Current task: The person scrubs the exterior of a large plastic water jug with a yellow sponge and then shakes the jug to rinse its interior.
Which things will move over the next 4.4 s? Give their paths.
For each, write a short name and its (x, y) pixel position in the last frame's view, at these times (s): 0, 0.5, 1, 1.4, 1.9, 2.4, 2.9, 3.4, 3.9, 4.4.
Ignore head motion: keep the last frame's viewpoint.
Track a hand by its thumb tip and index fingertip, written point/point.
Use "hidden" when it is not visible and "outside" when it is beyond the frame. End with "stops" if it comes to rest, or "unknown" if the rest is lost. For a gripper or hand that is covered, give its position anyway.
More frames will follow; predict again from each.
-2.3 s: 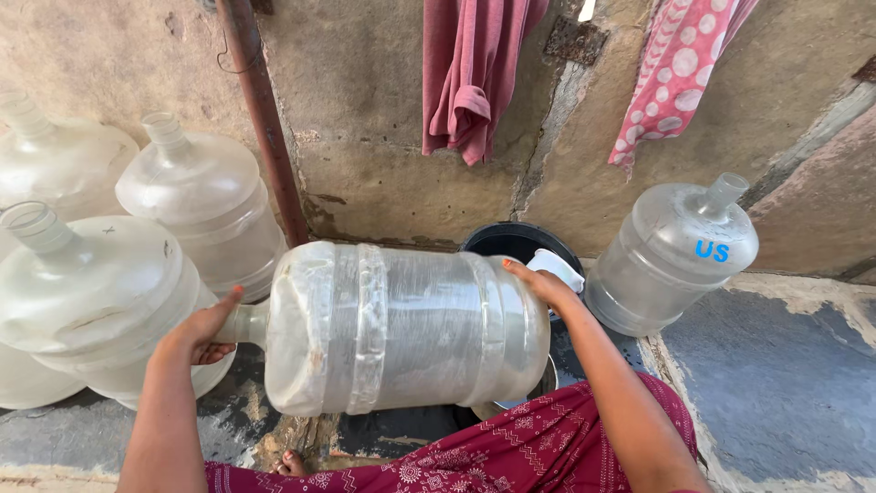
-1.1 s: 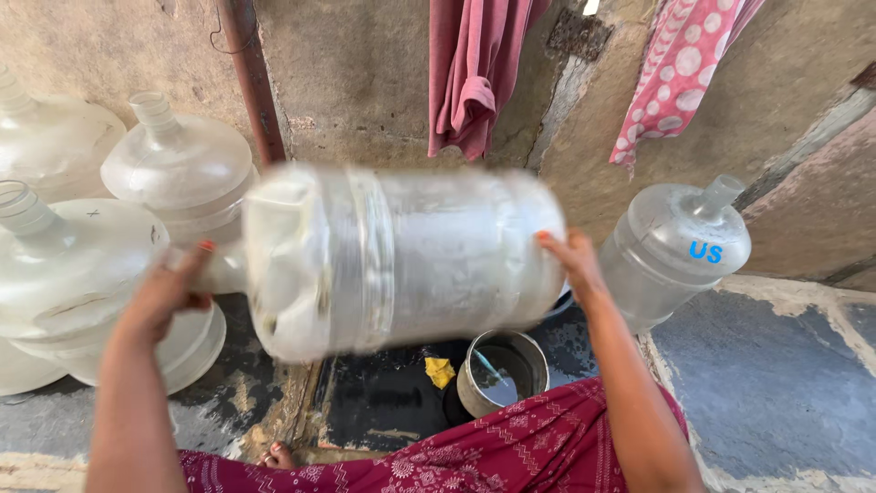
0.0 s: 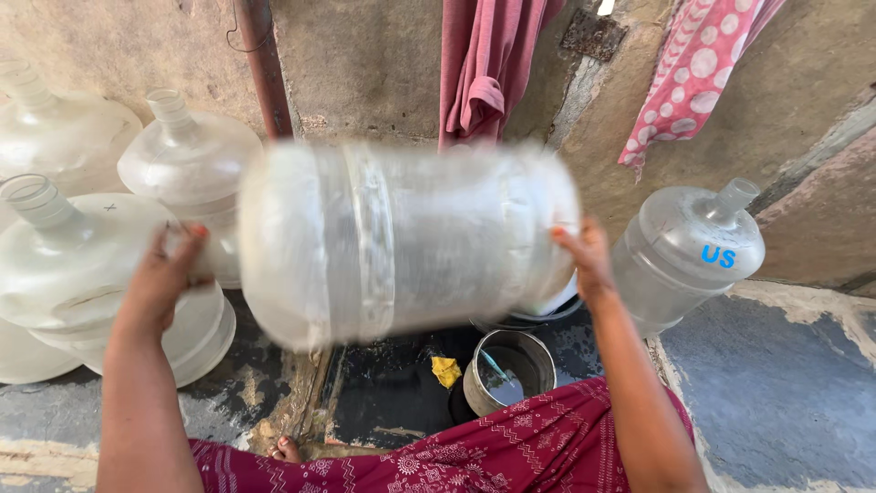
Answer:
large clear plastic water jug: (404, 242) (416, 197) (394, 293) (428, 190) (394, 324) (418, 178) (395, 288) (408, 167) (391, 291) (393, 169)
left hand: (200, 231)/(189, 229) (160, 211)/(172, 215) (219, 234)/(205, 265) (154, 215)/(164, 216) (230, 264)/(221, 298) (139, 219)/(138, 225) (190, 235)/(213, 270) (131, 217)/(124, 200) (210, 254)/(213, 296) (109, 236)/(117, 225)
right hand: (557, 228)/(560, 220) (605, 218)/(581, 197) (522, 246)/(517, 251) (611, 215)/(591, 194) (503, 268)/(510, 294) (638, 214)/(602, 193) (534, 240)/(521, 247) (643, 228)/(612, 189) (529, 242)/(518, 251) (612, 226)/(599, 188)

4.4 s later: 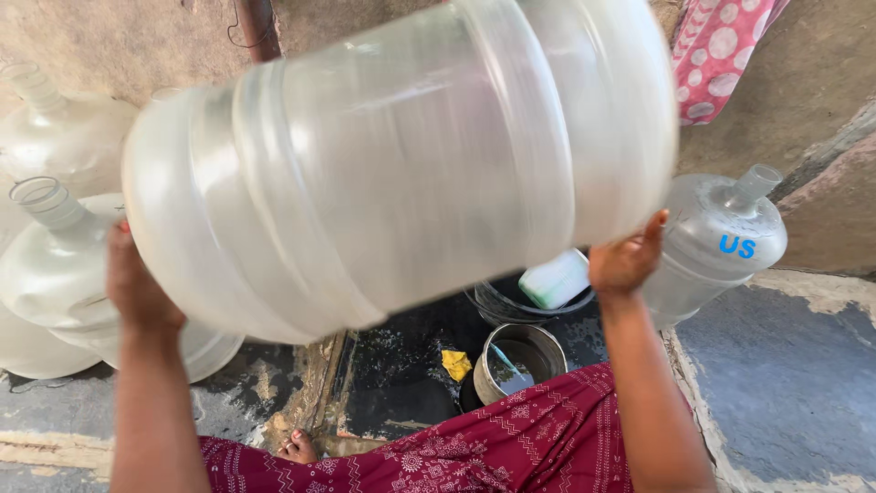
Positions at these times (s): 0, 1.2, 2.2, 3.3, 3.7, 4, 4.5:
large clear plastic water jug: (404, 164) (430, 217) (447, 185) (442, 205) (413, 293) (405, 252) (422, 206)
left hand: (131, 234)/(138, 223) (198, 222)/(189, 217) (185, 215)/(191, 214) (167, 229)/(161, 228) (236, 255)/(240, 291) (197, 237)/(177, 229) (188, 221)/(192, 223)
right hand: (628, 219)/(614, 181) (614, 218)/(593, 203) (661, 214)/(620, 198) (627, 217)/(605, 192) (557, 247)/(538, 249) (563, 248)/(563, 233) (625, 226)/(591, 213)

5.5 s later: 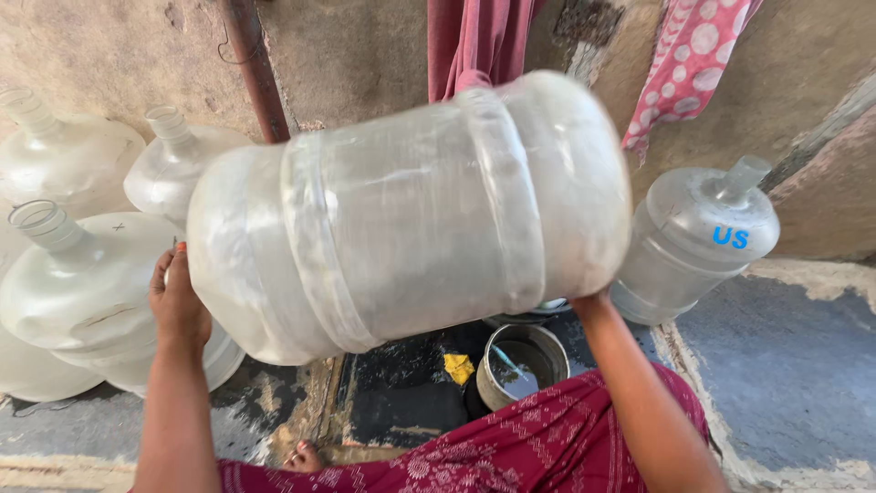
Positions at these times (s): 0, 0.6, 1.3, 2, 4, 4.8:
large clear plastic water jug: (408, 222) (388, 256) (408, 278) (407, 212) (385, 218) (362, 173)
left hand: (186, 249)/(188, 249) (187, 269)/(182, 265) (220, 273)/(241, 314) (156, 262)/(140, 239) (247, 259)/(214, 213) (227, 323)/(122, 212)
right hand: (593, 220)/(563, 203) (550, 240)/(541, 222) (558, 227)/(543, 229) (582, 224)/(552, 207) (578, 236)/(551, 239) (615, 208)/(569, 212)

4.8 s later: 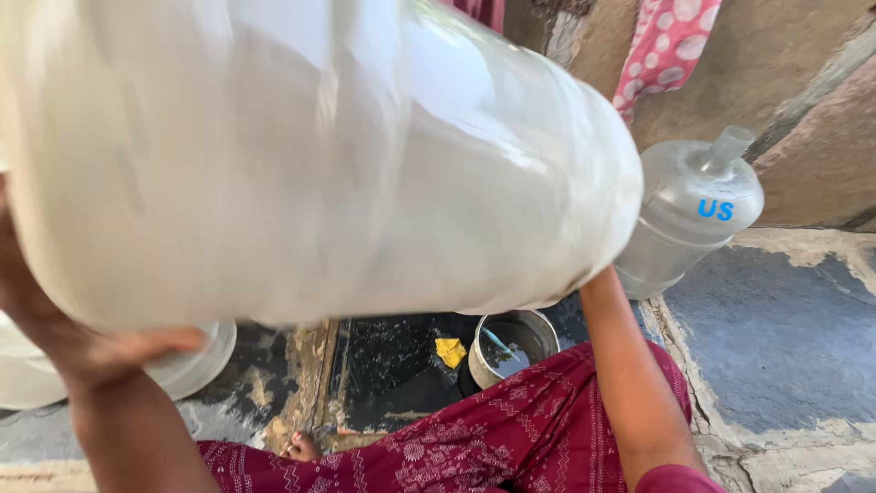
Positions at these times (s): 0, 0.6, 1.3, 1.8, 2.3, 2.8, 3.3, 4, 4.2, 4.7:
large clear plastic water jug: (335, 157) (380, 309) (378, 240) (344, 164) (383, 301) (343, 165) (384, 313) (368, 213) (380, 316) (356, 172)
left hand: (193, 320)/(68, 208) (258, 272)/(230, 292) (238, 247)/(209, 231) (126, 296)/(87, 213) (268, 275)/(240, 296) (169, 300)/(96, 225) (268, 269)/(235, 296) (222, 254)/(178, 222) (269, 275)/(231, 296) (193, 322)/(81, 234)
right hand: (604, 184)/(558, 191) (533, 236)/(538, 274) (582, 195)/(574, 215) (613, 175)/(581, 161) (545, 220)/(544, 247) (612, 178)/(589, 159) (536, 236)/(546, 278) (589, 195)/(568, 200) (534, 243)/(532, 270) (609, 174)/(579, 166)

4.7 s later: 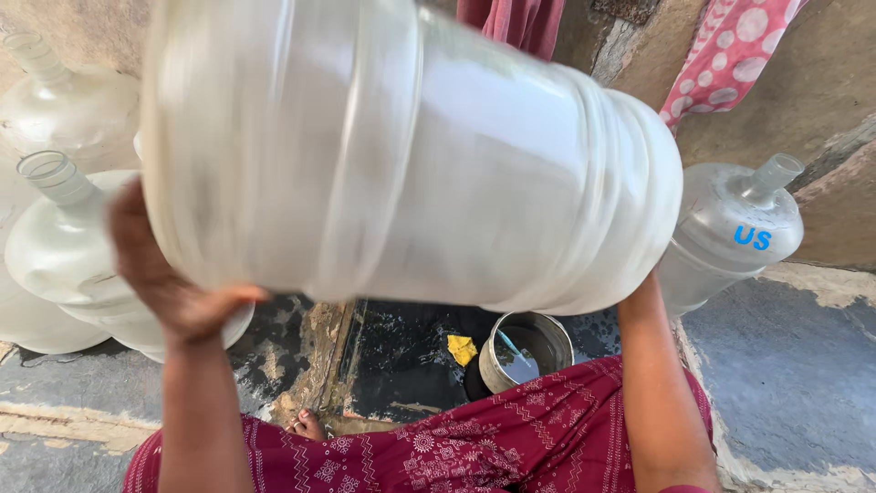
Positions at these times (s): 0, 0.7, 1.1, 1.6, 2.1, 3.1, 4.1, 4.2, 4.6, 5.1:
large clear plastic water jug: (408, 157) (391, 230) (410, 160) (396, 266) (410, 158) (412, 202) (407, 184) (411, 253) (404, 154) (416, 237)
left hand: (245, 285)/(147, 185) (255, 236)/(229, 208) (261, 269)/(187, 187) (278, 248)/(239, 256) (263, 266)/(192, 184) (276, 234)/(232, 188) (266, 215)/(222, 185) (290, 216)/(253, 215) (175, 225)/(174, 185) (290, 223)/(261, 211)
right hand: (654, 190)/(622, 178) (598, 215)/(574, 232) (663, 199)/(626, 184) (561, 246)/(558, 249) (672, 195)/(622, 182) (627, 202)/(607, 206) (635, 204)/(601, 205) (598, 221)/(584, 248) (707, 196)/(656, 184) (623, 207)/(603, 232)

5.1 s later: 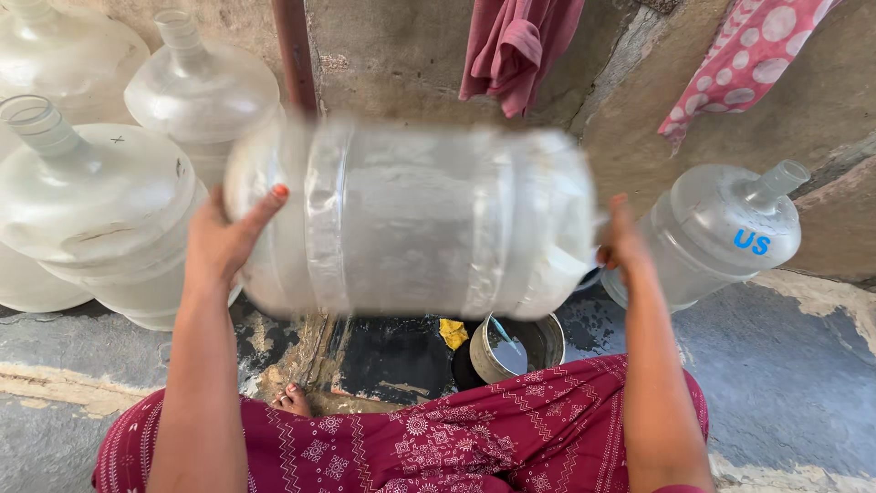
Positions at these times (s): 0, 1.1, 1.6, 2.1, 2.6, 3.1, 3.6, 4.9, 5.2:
large clear plastic water jug: (411, 219) (409, 286) (385, 149) (389, 286) (389, 157) (386, 291) (406, 151) (405, 228) (395, 279)
left hand: (279, 197)/(248, 183) (300, 226)/(263, 240) (252, 249)/(124, 149) (283, 231)/(232, 260) (250, 279)/(110, 175) (281, 228)/(230, 255) (279, 279)/(139, 157) (291, 207)/(241, 192) (285, 234)/(234, 249)
right hand: (622, 199)/(599, 224) (583, 227)/(576, 274) (673, 181)/(607, 168) (548, 237)/(550, 253) (664, 187)/(607, 164) (553, 234)/(557, 276) (665, 194)/(609, 182) (595, 222)/(566, 246) (574, 236)/(559, 266)

